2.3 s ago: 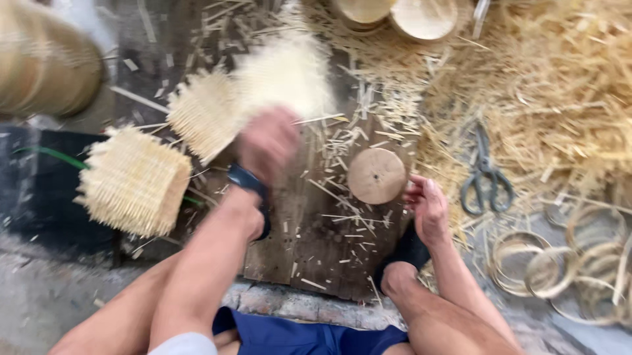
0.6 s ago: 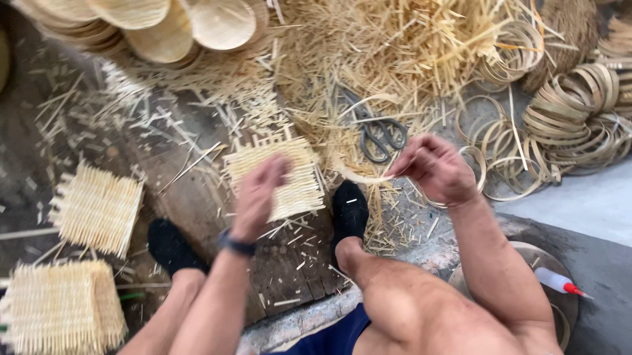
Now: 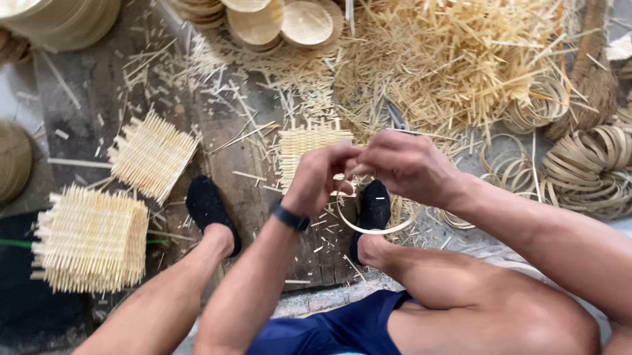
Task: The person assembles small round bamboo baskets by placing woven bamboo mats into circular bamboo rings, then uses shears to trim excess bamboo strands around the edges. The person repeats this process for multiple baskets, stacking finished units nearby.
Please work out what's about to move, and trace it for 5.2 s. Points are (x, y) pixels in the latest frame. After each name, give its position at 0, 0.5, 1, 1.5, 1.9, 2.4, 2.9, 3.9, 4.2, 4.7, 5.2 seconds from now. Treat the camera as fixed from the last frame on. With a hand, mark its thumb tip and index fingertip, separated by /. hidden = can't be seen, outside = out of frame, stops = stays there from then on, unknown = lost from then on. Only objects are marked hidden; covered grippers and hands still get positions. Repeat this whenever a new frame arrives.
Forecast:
square woven bamboo mat: (311, 153) (311, 153) (311, 153) (311, 153) (311, 153) (311, 153) (311, 153) (321, 163) (321, 166) (324, 134) (326, 149)
thin bamboo ring: (379, 184) (348, 194) (317, 171) (320, 163) (315, 168) (315, 166) (316, 169) (320, 167) (321, 171) hidden hidden
round wooden mold with block handle: hidden hidden hidden hidden hidden hidden hidden hidden hidden (316, 135) (325, 147)
left hand: (340, 139)/(361, 156) (300, 120)/(317, 166) (293, 131)/(288, 144) (294, 150)/(289, 145) (290, 165)/(288, 163) (291, 168)/(287, 165) (292, 167)/(287, 165) (316, 139)/(312, 146) (318, 141)/(313, 150) (319, 156)/(316, 153) (318, 165)/(319, 161)
right hand: (359, 171)/(357, 161) (323, 164)/(325, 160) (340, 131)/(335, 150) (345, 156)/(349, 154) (340, 163)/(343, 159) (339, 160)/(343, 157) (340, 162)/(343, 160) (340, 156)/(344, 159) (335, 152)/(340, 160) (456, 132)/(466, 132) (381, 185)/(380, 181)

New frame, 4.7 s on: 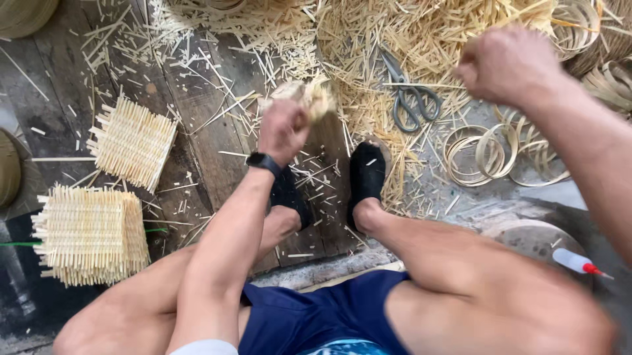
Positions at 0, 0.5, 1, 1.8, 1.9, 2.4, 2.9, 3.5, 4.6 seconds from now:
square woven bamboo mat: (304, 99) (311, 113) (306, 111) (307, 110) (310, 116) (309, 114) (306, 113) (305, 115) (300, 120)
round wooden mold with block handle: (294, 101) (305, 115) (303, 115) (304, 115) (305, 121) (308, 119) (309, 120) (307, 125) (303, 128)
large gray metal shears: (407, 91) (407, 91) (407, 91) (406, 117) (408, 136) (366, 121) (358, 113) (361, 117) (346, 117)
left hand: (303, 124)/(298, 123) (302, 135)/(302, 131) (305, 127)/(295, 108) (307, 130)/(300, 91) (304, 134)/(307, 95) (323, 135)/(288, 105) (317, 140)/(302, 97) (315, 141)/(303, 109) (317, 143)/(301, 108)
right hand: (463, 76)/(477, 73) (379, 146)/(378, 142) (375, 133)/(374, 140) (397, 144)/(408, 138) (393, 144)/(411, 149) (371, 127)/(390, 122) (372, 119)/(386, 111) (368, 119)/(385, 115) (361, 128)/(377, 109)

